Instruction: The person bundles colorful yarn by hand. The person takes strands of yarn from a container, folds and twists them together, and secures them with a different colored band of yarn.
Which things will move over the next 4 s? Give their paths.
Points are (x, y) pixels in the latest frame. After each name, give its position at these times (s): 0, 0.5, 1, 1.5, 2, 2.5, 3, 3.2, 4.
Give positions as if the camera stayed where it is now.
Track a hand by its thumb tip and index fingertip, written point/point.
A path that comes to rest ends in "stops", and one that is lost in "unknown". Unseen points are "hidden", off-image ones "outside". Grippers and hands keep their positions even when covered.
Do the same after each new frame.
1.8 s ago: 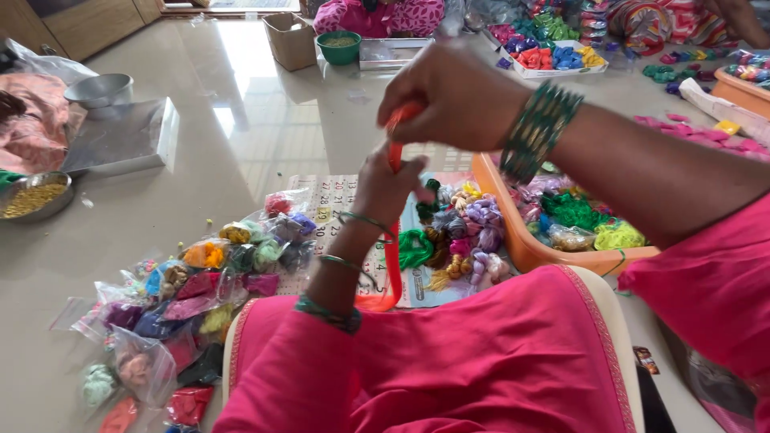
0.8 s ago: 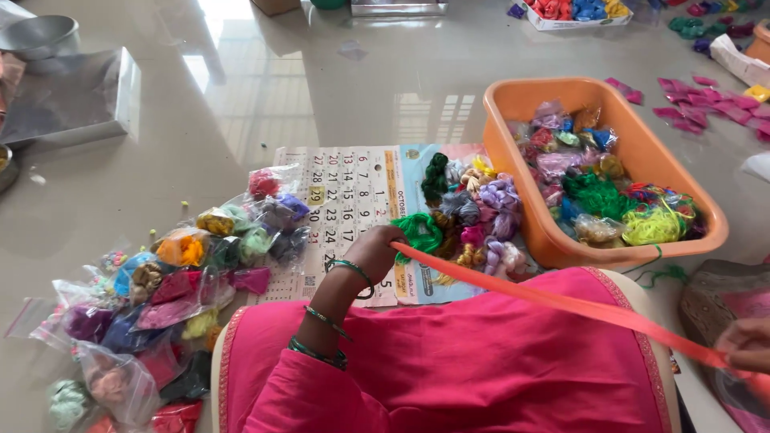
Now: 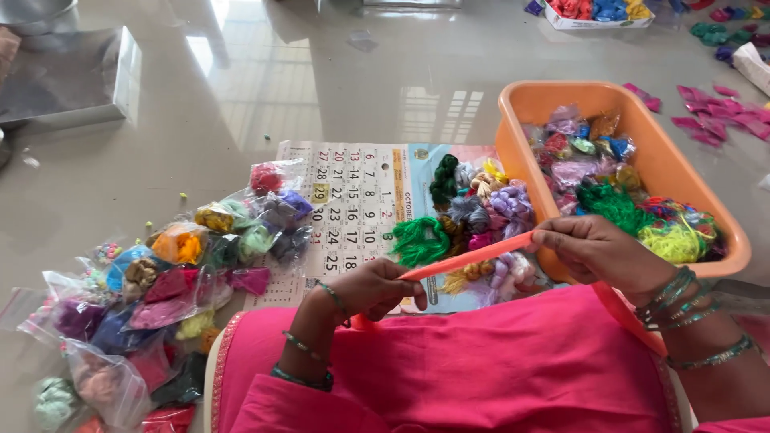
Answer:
orange yarn skein: (511, 244) (501, 240) (445, 318) (457, 169) (346, 224) (368, 228) (368, 228) (368, 226) (367, 235)
left hand: (418, 287)/(418, 306) (377, 264)/(373, 285) (340, 231)/(352, 231) (423, 243)/(452, 270) (368, 216)/(389, 219) (380, 227)/(391, 235) (381, 229)/(394, 227) (379, 233)/(378, 236) (379, 275)/(380, 282)
right hand: (542, 237)/(537, 259) (555, 234)/(544, 245) (482, 350)/(479, 334) (473, 152)/(470, 144) (403, 221)/(390, 207) (402, 230)/(408, 222) (401, 238)/(391, 234) (393, 246)/(386, 232) (376, 265)/(366, 249)

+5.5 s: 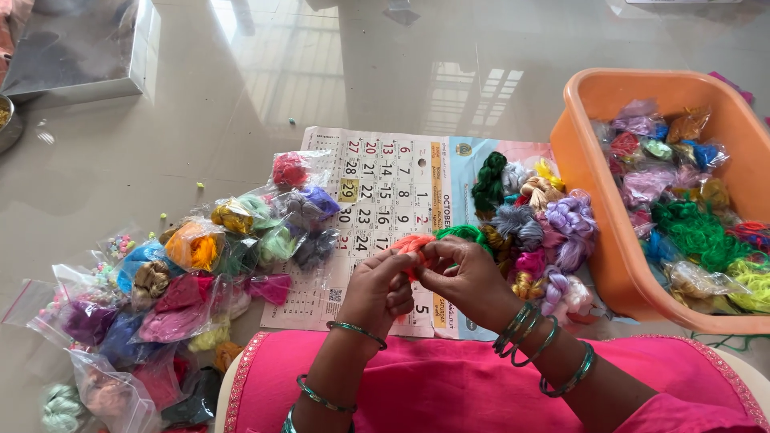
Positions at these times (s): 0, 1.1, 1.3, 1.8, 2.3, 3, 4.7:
orange yarn skein: (413, 247) (413, 253) (422, 248) (432, 249) (417, 231) (439, 226) (286, 178)
left hand: (404, 254)/(405, 264) (414, 266)/(414, 262) (412, 262)/(406, 260) (427, 274)/(429, 254) (400, 243)/(405, 257) (311, 232)/(318, 243) unknown
right hand: (417, 268)/(418, 262) (436, 257)/(432, 261) (460, 236)/(451, 247) (472, 222)/(458, 235) (441, 233)/(418, 246) (519, 195)/(510, 212) (362, 350)/(345, 308)

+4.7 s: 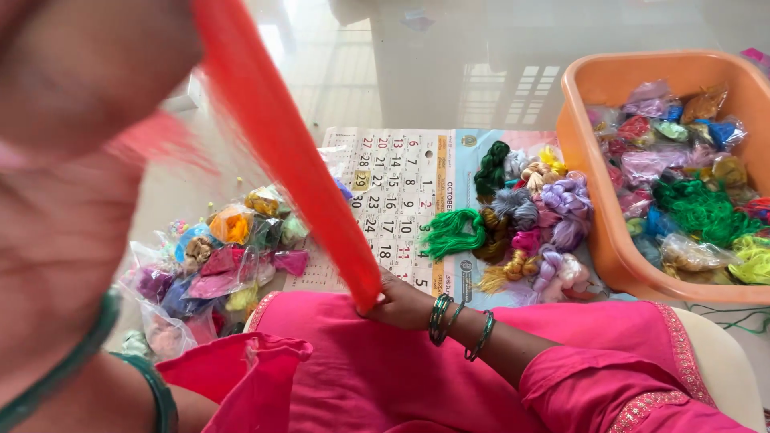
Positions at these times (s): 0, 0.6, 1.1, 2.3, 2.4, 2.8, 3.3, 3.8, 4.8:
orange yarn skein: (295, 162) (370, 186) (421, 232) (497, 222) (477, 232) (581, 146) (485, 223) (568, 152) (540, 249)
right hand: (360, 310)/(347, 274) (486, 193)/(476, 187) (458, 182)/(452, 176) (502, 147)/(504, 136) (542, 120)/(543, 113) outside (513, 150)/(506, 140) (684, 83)/(678, 75) (664, 173)/(683, 164)

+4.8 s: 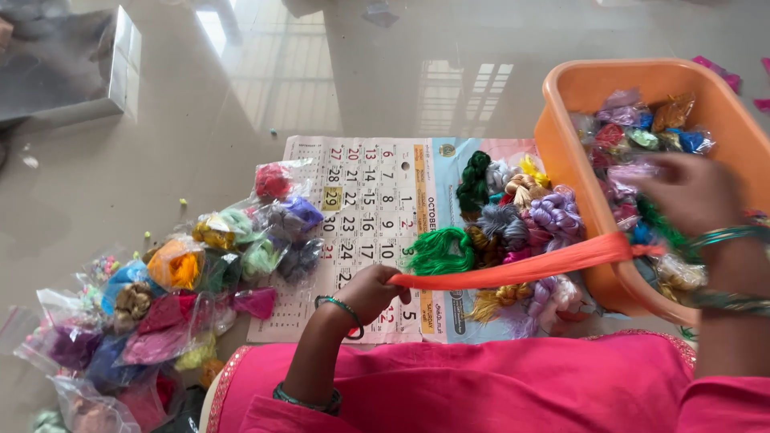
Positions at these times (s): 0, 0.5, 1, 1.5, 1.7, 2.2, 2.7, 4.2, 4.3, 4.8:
orange yarn skein: (523, 269) (512, 277) (440, 240) (436, 243) (514, 264) (451, 262) (484, 251) (552, 256) (551, 256) (535, 255)
left hand: (400, 289)/(406, 300) (405, 282)/(413, 294) (392, 259)/(395, 282) (352, 227)/(354, 243) (348, 222)/(363, 231) (427, 262)/(447, 290) (401, 235)/(429, 236) (426, 244)/(439, 261) (426, 244)/(434, 262) (436, 255)/(437, 253)
right hand: (631, 187)/(646, 177) (451, 278)/(447, 284) (462, 229)/(451, 237) (432, 256)/(422, 248) (418, 275)/(412, 265) (449, 261)/(437, 243) (483, 203)/(473, 187) (462, 253)/(470, 229) (466, 255)/(469, 231) (455, 263)/(452, 262)

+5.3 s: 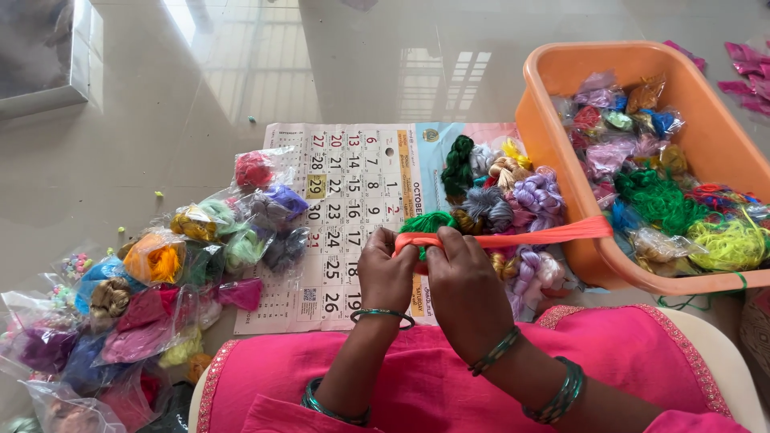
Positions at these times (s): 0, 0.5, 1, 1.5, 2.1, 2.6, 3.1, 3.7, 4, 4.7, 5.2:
orange yarn skein: (487, 241) (495, 251) (497, 250) (422, 256) (419, 250) (426, 253) (440, 220) (504, 228) (520, 242) (626, 317) (558, 339)
left hand: (412, 245)/(407, 245) (418, 252)/(418, 248) (413, 248)/(420, 245) (403, 242)/(406, 243) (406, 240)/(412, 242) (410, 242)/(414, 247) (411, 244)/(412, 249) (404, 265)/(410, 272) (394, 268)/(401, 266) (395, 322)/(398, 339) (360, 265)/(368, 285)
right hand: (436, 267)/(436, 252) (427, 267)/(431, 246) (424, 262)/(425, 250) (441, 241)/(431, 245) (431, 248)/(423, 256) (446, 233)/(433, 247) (502, 193)/(498, 206) (547, 226)/(534, 228) (591, 248)/(577, 244) outside outside/(726, 359)

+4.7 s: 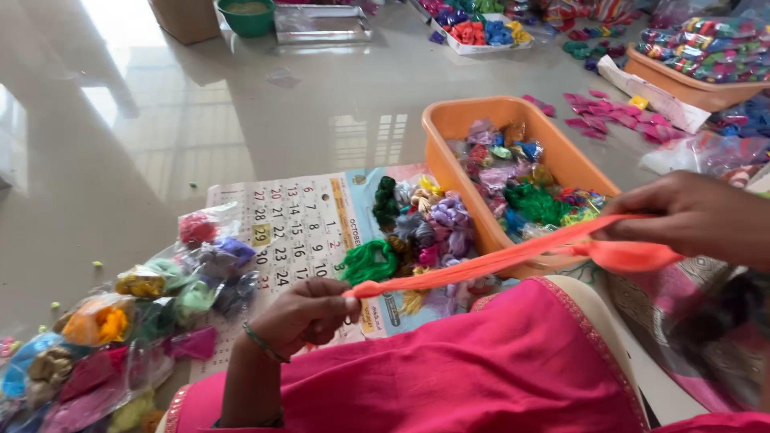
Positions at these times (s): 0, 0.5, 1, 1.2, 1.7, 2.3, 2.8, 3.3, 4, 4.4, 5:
orange yarn skein: (505, 259) (470, 290) (481, 292) (424, 295) (377, 274) (390, 285) (384, 280) (380, 262) (382, 252) stops
left hand: (349, 297)/(354, 313) (316, 262)/(324, 277) (303, 253)/(316, 265) (306, 249)/(323, 263) (371, 250)/(401, 279) (386, 268)/(379, 276) (373, 255)/(375, 266) (358, 244)/(364, 263) (363, 240)/(361, 252) (340, 257)/(343, 286) (339, 278)/(347, 292)
right hand: (602, 226)/(597, 229) (601, 352)/(588, 293) (643, 292)/(630, 282) (553, 277)/(542, 268) (394, 239)/(378, 249) (394, 254)/(394, 279) (389, 282)/(377, 272) (392, 256)/(379, 240) (394, 234)/(382, 236) (413, 214)/(400, 226) (424, 216)/(418, 217)

